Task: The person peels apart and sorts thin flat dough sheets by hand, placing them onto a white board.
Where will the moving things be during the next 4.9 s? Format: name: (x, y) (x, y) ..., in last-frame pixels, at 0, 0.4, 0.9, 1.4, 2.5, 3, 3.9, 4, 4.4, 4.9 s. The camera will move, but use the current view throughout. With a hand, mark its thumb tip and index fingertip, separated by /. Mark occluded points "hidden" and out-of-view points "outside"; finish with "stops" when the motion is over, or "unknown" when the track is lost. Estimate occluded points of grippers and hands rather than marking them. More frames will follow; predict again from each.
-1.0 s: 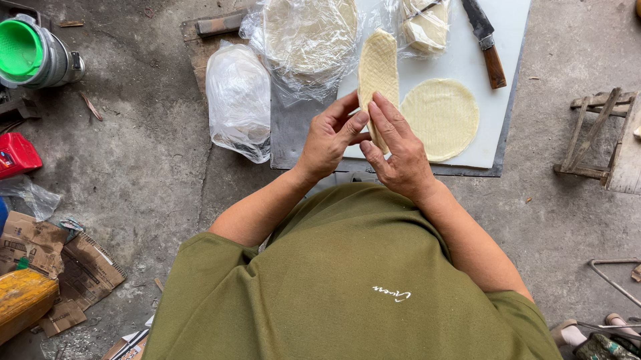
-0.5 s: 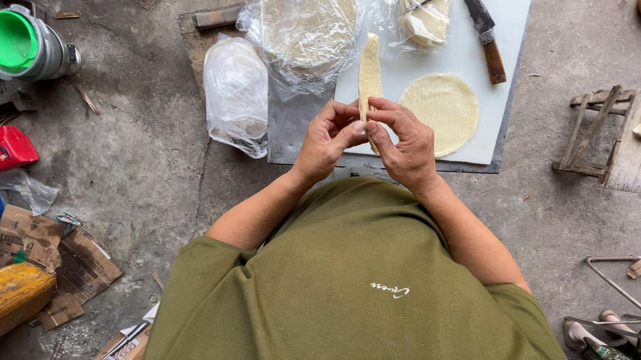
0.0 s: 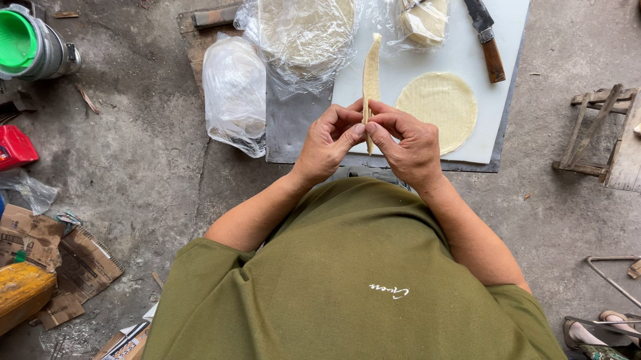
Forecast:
thin stack of round dough sheets: (371, 90) (370, 94) (377, 82) (370, 91) (367, 86) (372, 108) (359, 115) (359, 117) (363, 115) (376, 102)
left hand: (361, 129)/(364, 122) (363, 132)/(365, 126) (363, 129)/(360, 124) (362, 134)/(360, 126) (364, 128)/(363, 110) (347, 120)/(343, 108) (329, 121)/(326, 105) (329, 122)/(324, 108) (346, 113)/(338, 107) (361, 109)/(358, 92)
right hand: (370, 129)/(368, 120) (371, 128)/(370, 119) (368, 129)/(377, 123) (363, 127)/(372, 118) (354, 127)/(372, 102) (385, 105)/(389, 95) (432, 123)/(430, 114) (463, 127)/(459, 121) (377, 129)/(386, 113) (372, 111)/(373, 104)

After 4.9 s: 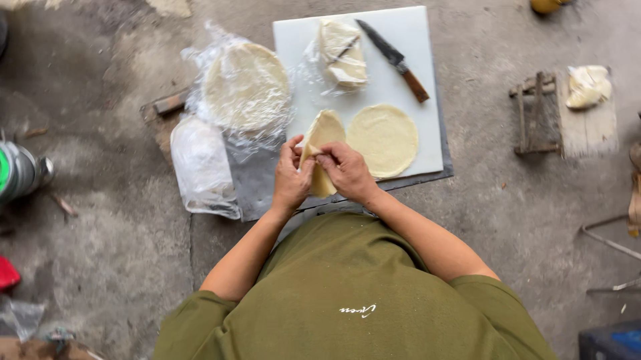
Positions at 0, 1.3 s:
thin stack of round dough sheets: (324, 147) (355, 160)
left hand: (313, 156)/(306, 142) (338, 156)/(344, 145)
right hand: (322, 156)/(322, 149) (374, 134)/(376, 131)

